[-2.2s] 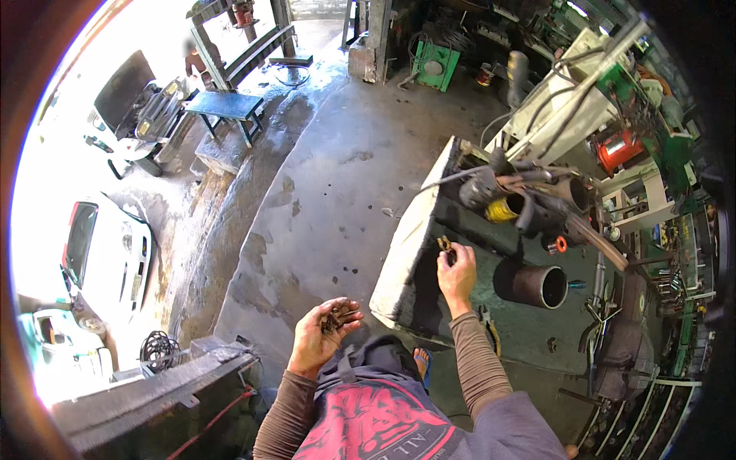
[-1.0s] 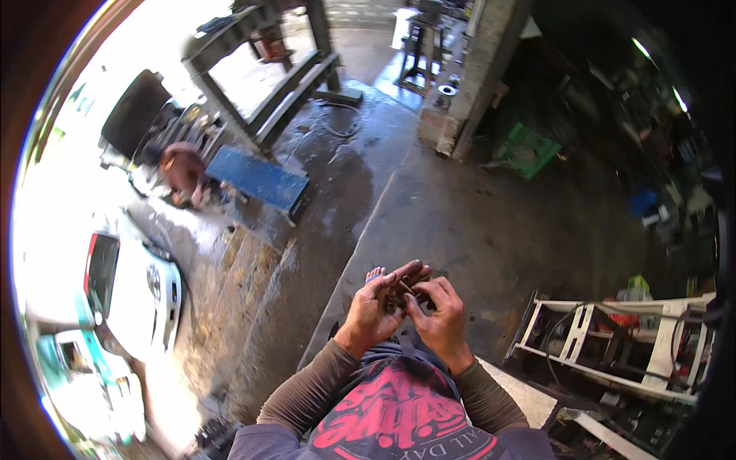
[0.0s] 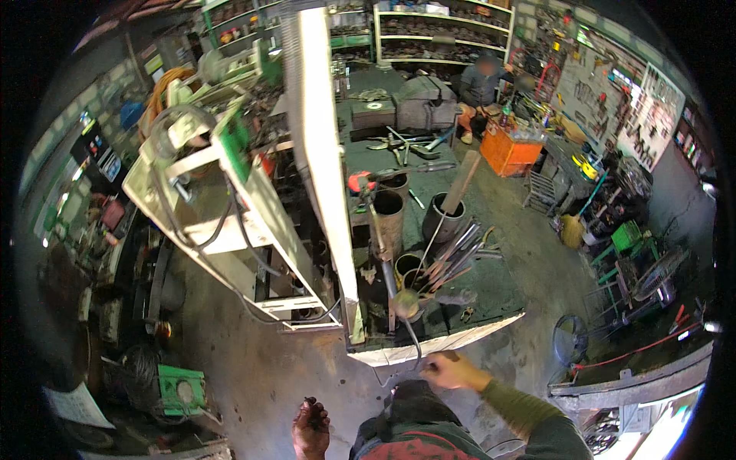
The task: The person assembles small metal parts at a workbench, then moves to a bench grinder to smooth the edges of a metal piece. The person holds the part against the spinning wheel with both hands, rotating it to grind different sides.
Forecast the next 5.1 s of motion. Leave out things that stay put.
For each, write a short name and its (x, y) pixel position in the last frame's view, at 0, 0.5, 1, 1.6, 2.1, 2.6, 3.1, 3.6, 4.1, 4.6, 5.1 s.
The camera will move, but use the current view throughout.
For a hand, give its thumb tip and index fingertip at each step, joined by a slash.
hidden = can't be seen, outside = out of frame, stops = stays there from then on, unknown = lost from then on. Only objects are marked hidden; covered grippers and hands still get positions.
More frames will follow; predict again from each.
rusty metal part with thin pin: (312, 413) (321, 391) hidden hidden (368, 409) (449, 348) (435, 425) (433, 429) (441, 411) (446, 401) (453, 397)
small dark metal fitting with hole: hidden (483, 237) (453, 186) (453, 186) (446, 157) (503, 289) (442, 380) (445, 379) (447, 376) (451, 375) (453, 377)
left hand: (302, 403)/(310, 400) (316, 382)/(320, 375) (358, 422)/(359, 420) (382, 422)/(384, 415) (367, 415)/(367, 408) (447, 357)/(438, 351) (442, 429)/(428, 422) (437, 436)/(424, 432) (444, 416)/(433, 410) (445, 405)/(439, 399) (449, 402)/(451, 399)
right hand: (423, 375)/(427, 369) (478, 234)/(478, 235) (402, 181)/(399, 179) (365, 191)/(359, 188) (453, 148)/(447, 147) (526, 288)/(515, 270) (454, 409)/(437, 403) (436, 418)/(442, 407) (448, 405)/(444, 400) (455, 400)/(454, 390) (463, 401)/(461, 387)

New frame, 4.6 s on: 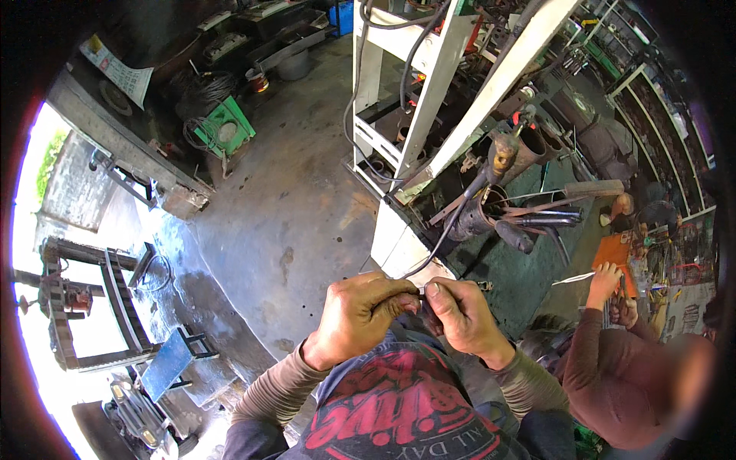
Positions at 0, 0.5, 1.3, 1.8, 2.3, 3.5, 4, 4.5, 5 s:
rusty metal part with thin pin: (414, 296) (421, 303) (429, 300) (430, 297) (429, 286) (108, 254) (89, 237) (89, 215) (86, 192)
small dark metal fitting with hole: (427, 304) (427, 307) (422, 304) hidden hidden (138, 244) (109, 222) (117, 210) hidden
left hand: (409, 297)/(412, 286) (414, 300)/(416, 305) (426, 290)/(421, 308) (426, 287)/(423, 309) (427, 274)/(419, 299) (103, 252)/(112, 259) (87, 240)/(89, 242) (87, 218)/(90, 218) (84, 194)/(87, 193)
right hand: (421, 305)/(427, 301) (424, 313)/(439, 301) (428, 309)/(443, 300) (436, 299)/(441, 307) (429, 299)/(440, 286) (108, 252)/(106, 246) (89, 224)/(89, 222) (101, 204)/(101, 206) (111, 166)/(113, 170)

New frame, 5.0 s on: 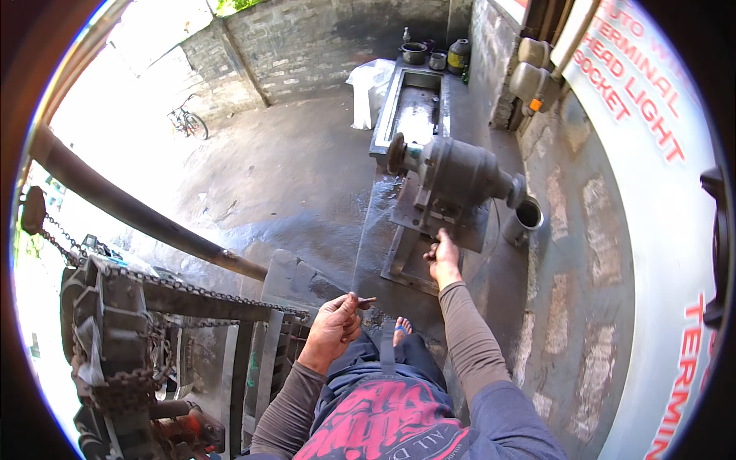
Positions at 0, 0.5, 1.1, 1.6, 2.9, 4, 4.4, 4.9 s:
rusty metal part with thin pin: (365, 301) (373, 215) (391, 194) (391, 189) (400, 191) (391, 188) (394, 191) (399, 190)
left hand: (352, 293)/(364, 307) (364, 208)/(369, 220) (384, 188)/(386, 198) (385, 188)/(384, 194) (393, 189)/(397, 192) (384, 186)/(383, 193) (386, 187)/(391, 194) (392, 188)/(396, 192)
right hand: (445, 229)/(437, 236) (456, 218)/(451, 225) (398, 195)/(397, 197) (398, 188)/(396, 190) (406, 188)/(406, 189) (396, 187)/(395, 189) (400, 189)/(398, 193) (404, 187)/(404, 188)

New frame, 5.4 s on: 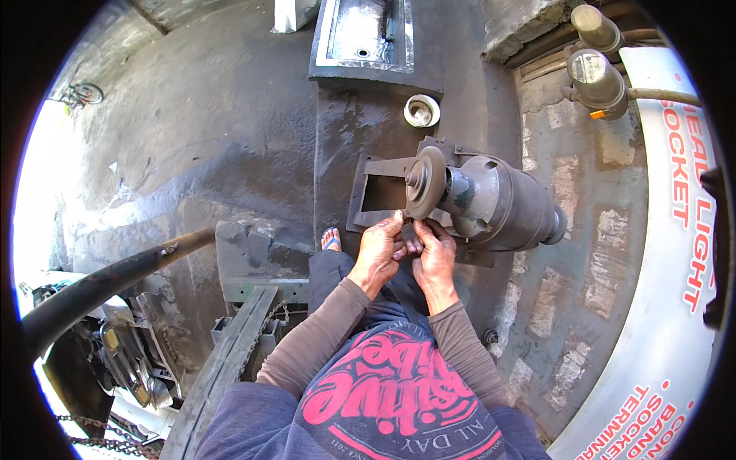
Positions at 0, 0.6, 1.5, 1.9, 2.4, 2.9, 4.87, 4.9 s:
left hand: (397, 210)/(403, 222) (401, 210)/(406, 221) (390, 216)/(400, 224) (399, 209)/(407, 220) (401, 208)/(406, 222) (387, 215)/(395, 226) (392, 226)/(400, 233) (392, 228)/(400, 235)
right hand: (418, 221)/(415, 217) (423, 220)/(419, 216) (414, 226)/(411, 227) (422, 221)/(418, 216) (419, 221)/(416, 217) (413, 228)/(407, 228) (414, 230)/(409, 231) (416, 232)/(411, 233)

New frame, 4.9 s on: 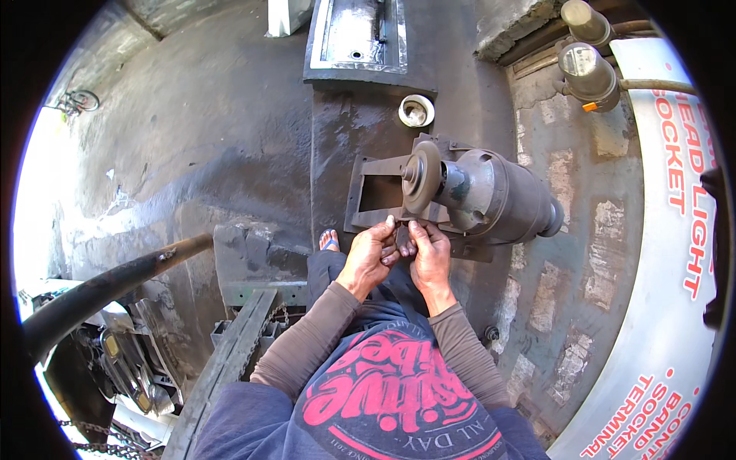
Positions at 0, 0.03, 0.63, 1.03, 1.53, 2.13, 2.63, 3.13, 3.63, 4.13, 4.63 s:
rusty metal part with thin pin: (401, 223) (403, 224) (403, 210) (407, 209) (407, 209) (403, 216) (410, 209) (402, 208) (398, 212) (406, 219) (402, 208)
left hand: (390, 217)/(398, 223) (390, 219)/(398, 225) (390, 204)/(397, 213) (396, 203)/(402, 211) (396, 202)/(403, 211) (392, 211)/(399, 220) (398, 200)/(404, 210) (390, 202)/(399, 211) (387, 205)/(392, 216) (390, 214)/(395, 226) (390, 202)/(395, 214)
right hand: (412, 220)/(407, 221) (413, 222)/(409, 223) (412, 212)/(408, 209) (416, 210)/(412, 207) (416, 210)/(412, 206) (414, 215)/(409, 218) (419, 211)/(416, 206) (411, 211)/(408, 209) (409, 215)/(404, 214) (417, 219)/(414, 219) (414, 213)/(410, 210)

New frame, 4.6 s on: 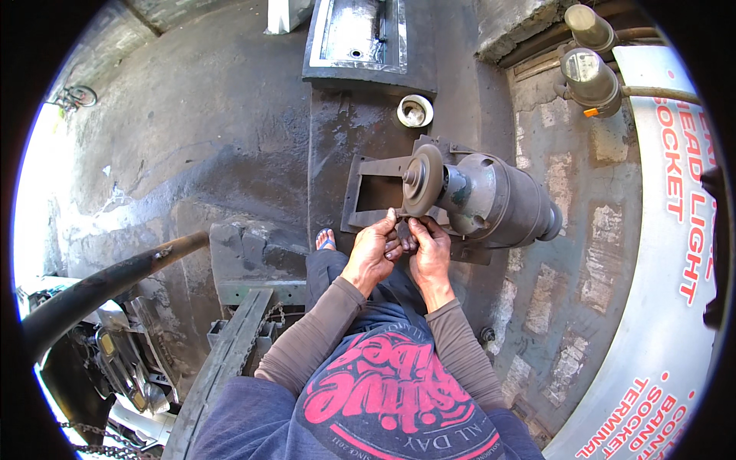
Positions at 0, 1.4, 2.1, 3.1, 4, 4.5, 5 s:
rusty metal part with thin pin: (401, 216) (412, 221) (418, 223) (415, 223) (415, 225) (406, 255) (408, 263)
left hand: (389, 210)/(394, 222) (402, 219)/(406, 225) (407, 222)/(414, 224) (405, 224)/(411, 232) (391, 225)/(405, 231) (398, 249)/(404, 253) (394, 253)/(402, 256)
right hand: (413, 221)/(408, 218) (422, 217)/(414, 220) (428, 219)/(423, 224) (423, 219)/(417, 223) (426, 216)/(419, 227) (411, 264)/(412, 256) (430, 271)/(429, 258)

